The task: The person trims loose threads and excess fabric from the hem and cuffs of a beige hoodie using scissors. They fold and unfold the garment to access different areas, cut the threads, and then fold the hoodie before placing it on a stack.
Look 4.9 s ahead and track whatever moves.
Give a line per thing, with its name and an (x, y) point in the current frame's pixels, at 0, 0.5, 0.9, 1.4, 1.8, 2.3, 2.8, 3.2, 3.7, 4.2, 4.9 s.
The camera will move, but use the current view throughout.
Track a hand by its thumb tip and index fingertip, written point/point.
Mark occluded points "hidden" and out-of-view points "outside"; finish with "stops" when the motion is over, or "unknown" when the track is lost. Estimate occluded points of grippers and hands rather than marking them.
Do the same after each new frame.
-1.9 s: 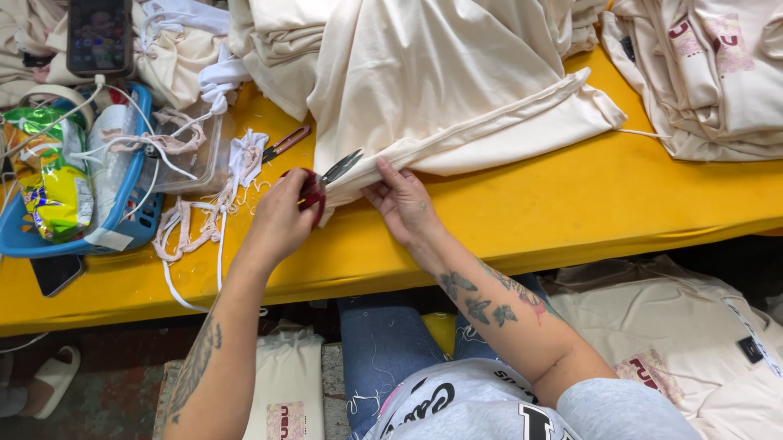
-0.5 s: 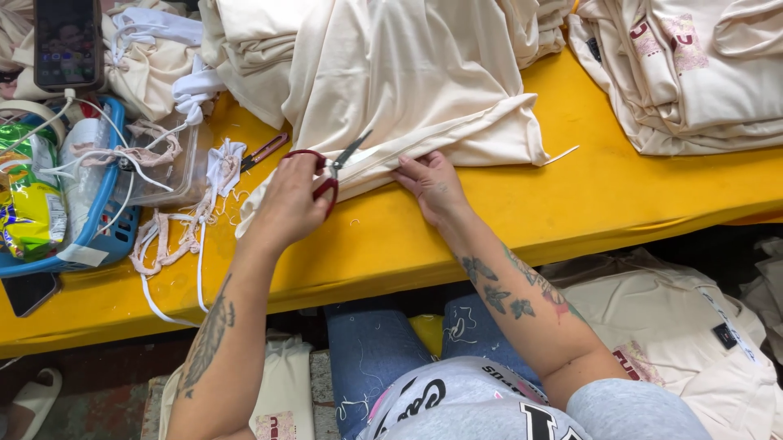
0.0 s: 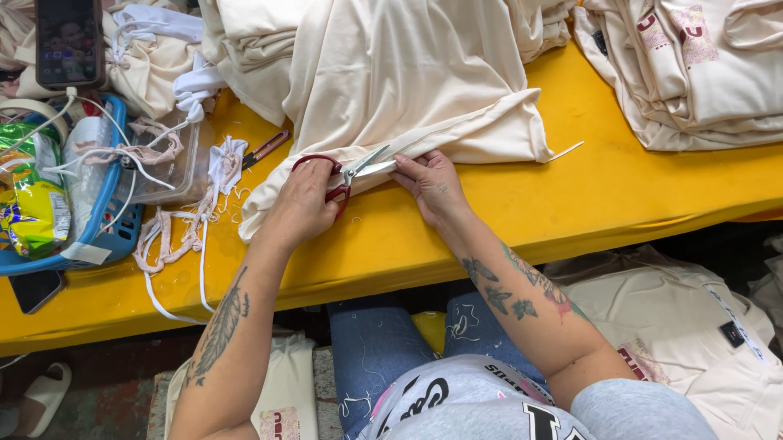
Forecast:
red-handled scissors: (346, 174) (356, 169) (357, 170) (355, 169) (366, 158) (372, 157) (374, 152) (387, 145) (386, 150) (397, 140) (396, 143)
left hand: (330, 205)/(335, 175) (335, 201)/(343, 171) (337, 199)/(345, 172) (334, 195)/(342, 173) (347, 189)/(354, 159) (351, 183)/(357, 159) (355, 181)/(362, 155) (368, 177)/(375, 146) (365, 178)/(371, 154) (376, 168)/(384, 138) (372, 169)/(380, 148)
right hand: (395, 158)/(403, 145) (393, 161)/(400, 147) (394, 160)/(400, 147) (411, 145)/(418, 134) (409, 148)/(416, 137) (409, 148)/(416, 138) (429, 134)/(437, 125) (425, 135)/(435, 125) (447, 125)/(450, 119) (436, 130)/(445, 120) (460, 116)/(466, 107)

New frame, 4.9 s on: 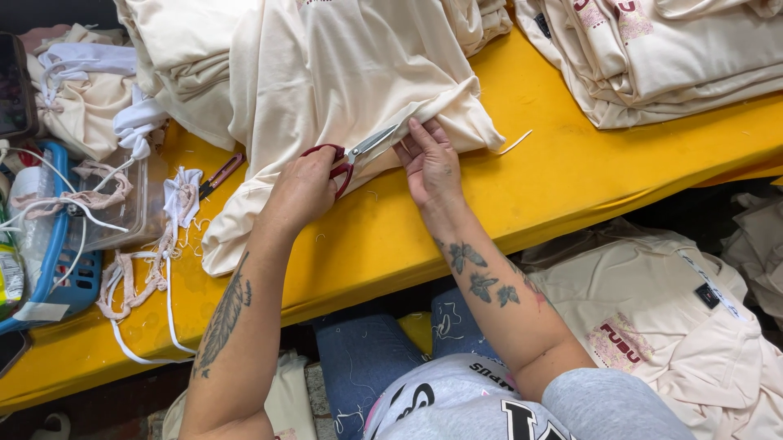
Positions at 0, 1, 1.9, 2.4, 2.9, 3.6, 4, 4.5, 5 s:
red-handled scissors: (350, 154) (360, 145) (375, 132) (378, 132) (370, 136) (353, 167) (326, 176) (341, 169) (354, 166)
beige hoodie: (349, 95) (353, 91) (359, 83) (360, 82) (358, 82) (356, 84) stops
left hand: (329, 184)/(335, 161) (343, 168)/(345, 154) (353, 159)/(359, 128) (356, 161)/(362, 131) (356, 162)/(355, 142) (347, 187)/(342, 167) (320, 207)/(313, 179) (322, 187)/(320, 168) (333, 191)/(335, 167)
right hand: (409, 119)/(415, 109) (415, 118)/(419, 106) (417, 114)/(424, 98) (415, 116)/(423, 99) (413, 115)/(423, 96) (467, 91)/(454, 96) (444, 121)/(442, 116) (417, 137)/(422, 127) (417, 138)/(423, 123)

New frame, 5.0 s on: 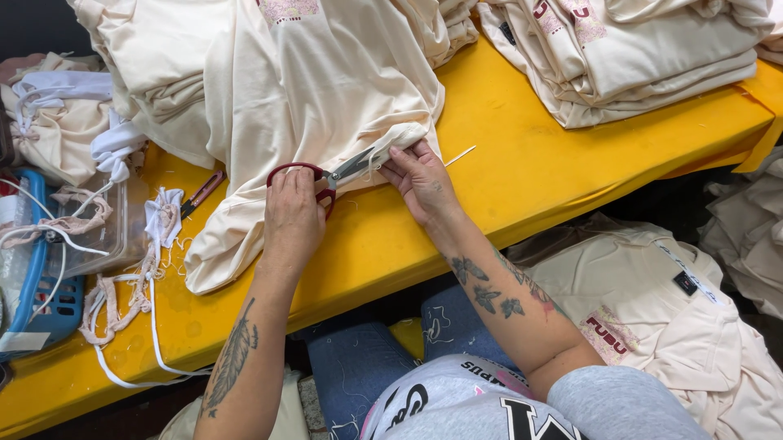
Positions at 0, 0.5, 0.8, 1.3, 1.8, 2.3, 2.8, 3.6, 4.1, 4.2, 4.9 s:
red-handled scissors: (332, 178) (341, 170) (341, 168) (340, 171) (352, 163) (351, 168) (355, 166) (410, 237) (362, 238) (295, 257) (211, 249)
beige hoodie: (324, 104) (323, 103) (323, 104) (322, 104) (326, 104) (325, 104) (327, 103) (322, 148) (314, 149) (315, 145) (313, 141)
left hand: (312, 204)/(313, 180) (325, 198)/(325, 170) (326, 198)/(327, 174) (322, 201)/(324, 183) (337, 194)/(337, 172) (333, 199)/(334, 180) (339, 195)/(341, 178) (394, 249)/(397, 228) (357, 256)/(353, 242) (292, 282)/(292, 270) (221, 268)/(207, 253)
right hand: (390, 148)/(395, 133) (383, 152)/(389, 134) (384, 151)/(389, 137) (398, 139)/(402, 126) (391, 145)/(397, 130) (402, 135)/(405, 123) (397, 142)/(401, 126) (418, 136)/(415, 115) (348, 87)/(357, 101) (392, 24)/(395, 35) (377, 141)/(376, 140)

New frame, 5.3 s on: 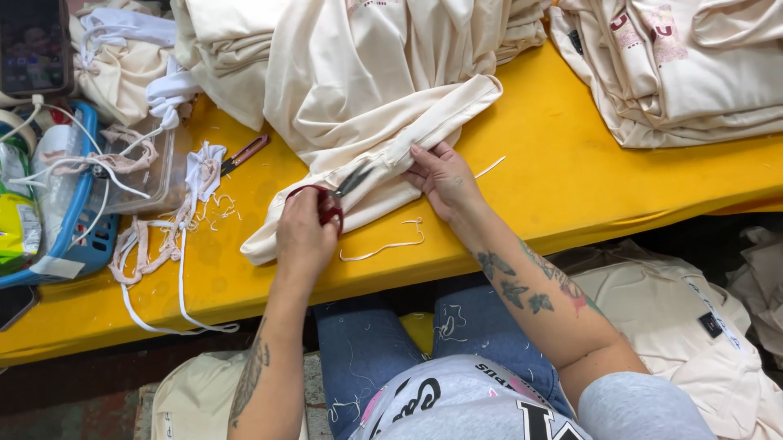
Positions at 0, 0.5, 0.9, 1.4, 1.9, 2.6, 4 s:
red-handled scissors: (335, 194) (353, 195) (328, 185) (359, 180) (368, 177) (370, 176) (376, 167)
left hand: (331, 222)/(322, 202) (346, 219)/(337, 202) (325, 213)/(315, 194) (346, 210)/(341, 188) (351, 209)/(349, 190) (348, 208)/(349, 188) (352, 203)/(356, 182)
right hand: (411, 147)/(413, 137) (408, 150)/(411, 136) (396, 157)/(404, 140) (399, 155)/(404, 139) (401, 152)/(406, 138) (405, 153)/(410, 140) (413, 147)/(417, 133)

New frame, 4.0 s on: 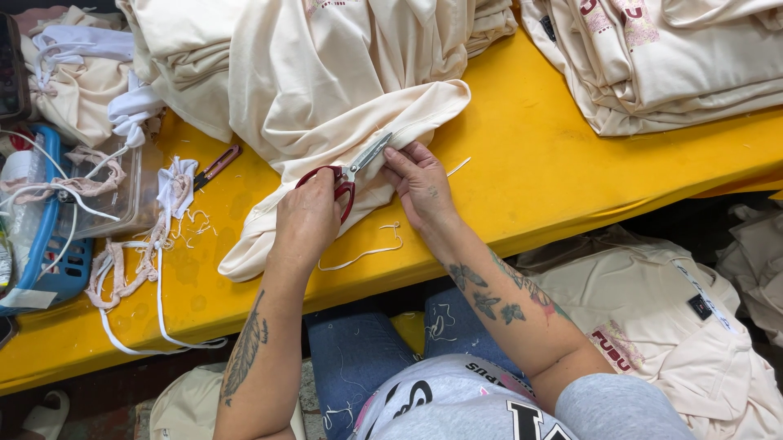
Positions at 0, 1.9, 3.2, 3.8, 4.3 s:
red-handled scissors: (347, 174) (186, 256) (231, 209) (232, 202) (232, 202)
beige hoodie: (343, 112) (389, 155) (335, 166) (348, 149) (341, 145)
left hand: (327, 211)/(330, 189) (237, 254)/(227, 250) (252, 224)/(228, 215) (327, 154)/(328, 143) (295, 142)/(291, 135)

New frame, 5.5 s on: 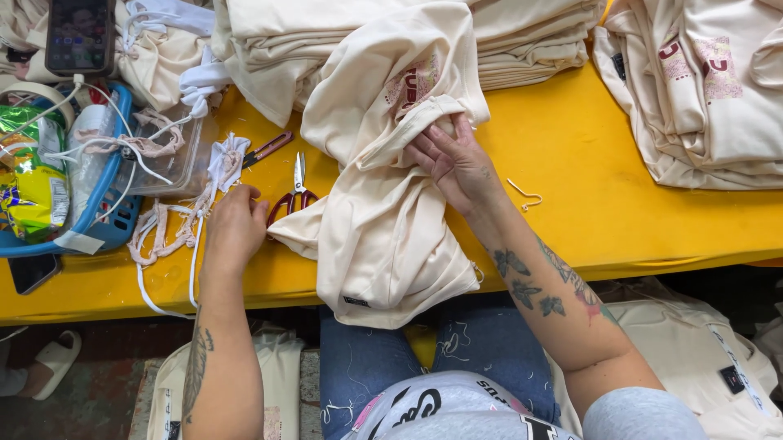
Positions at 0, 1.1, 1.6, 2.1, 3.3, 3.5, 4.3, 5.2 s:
red-handled scissors: (300, 191) (300, 191) (300, 191) (300, 191) (295, 193) (292, 197) (234, 175) (328, 203)
beige hoodie: (391, 165) (394, 173) (389, 173) (395, 173) (381, 182) (382, 181) (378, 185) (384, 172)
left hand: (267, 205)/(258, 197) (358, 163)/(359, 143) (364, 192)/(350, 177) (332, 166)/(326, 146) (304, 204)/(286, 201) (300, 210)/(280, 208) (263, 182)/(250, 170) (317, 228)/(315, 192)
right hand: (429, 129)/(444, 95) (504, 137)/(490, 117) (450, 149)/(467, 127) (425, 166)/(428, 134) (389, 174)/(407, 136) (383, 181)/(385, 160) (367, 180)/(368, 165) (368, 188)/(366, 171)

